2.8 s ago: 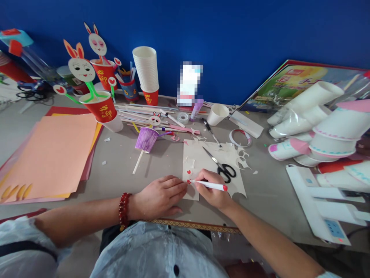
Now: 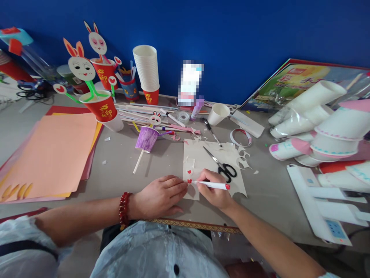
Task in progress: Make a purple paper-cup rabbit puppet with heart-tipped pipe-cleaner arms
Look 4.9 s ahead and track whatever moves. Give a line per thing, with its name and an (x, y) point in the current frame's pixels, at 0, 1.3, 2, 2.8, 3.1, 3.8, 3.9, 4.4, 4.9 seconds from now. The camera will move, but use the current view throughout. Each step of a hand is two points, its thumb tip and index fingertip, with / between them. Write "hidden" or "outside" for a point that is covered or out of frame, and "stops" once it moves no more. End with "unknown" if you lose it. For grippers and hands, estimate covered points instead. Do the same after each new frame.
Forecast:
white marker with red end: (212, 185) (214, 181) (216, 177) (212, 174) stops
left hand: (183, 212)/(189, 192) (183, 211)/(189, 192) (182, 208)/(188, 192) (183, 190)/(189, 179) (183, 191)/(189, 179) (184, 193)/(188, 180) stops
right hand: (199, 181)/(202, 187) (201, 176)/(203, 181) (202, 171)/(203, 173) (200, 171)/(203, 176) (200, 170)/(203, 175) (198, 170)/(201, 175) (198, 170)/(201, 175) (200, 171)/(202, 175) (200, 172)/(203, 177)

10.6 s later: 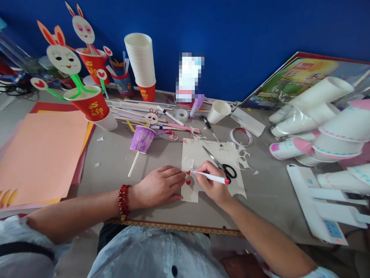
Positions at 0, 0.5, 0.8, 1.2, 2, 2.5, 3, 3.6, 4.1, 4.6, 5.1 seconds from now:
white marker with red end: (210, 177) (211, 177) (211, 177) (210, 177) (213, 176) (214, 176) (214, 175) (214, 174) (220, 174) (242, 171) (272, 154)
left hand: (182, 197)/(187, 183) (182, 197)/(187, 182) (182, 197)/(187, 182) (183, 197)/(186, 182) (183, 197)/(186, 183) (182, 197)/(187, 182) (182, 197)/(187, 182) (181, 194)/(188, 183) (181, 194)/(186, 183) (182, 195)/(180, 189) (176, 155)/(175, 155)
right hand: (198, 172)/(200, 177) (199, 173)/(202, 178) (200, 174)/(202, 180) (200, 175)/(203, 181) (199, 173)/(201, 177) (200, 171)/(202, 175) (200, 170)/(202, 174) (200, 169)/(202, 172) (206, 168)/(206, 170) (226, 160)/(228, 159) (255, 146)/(254, 143)

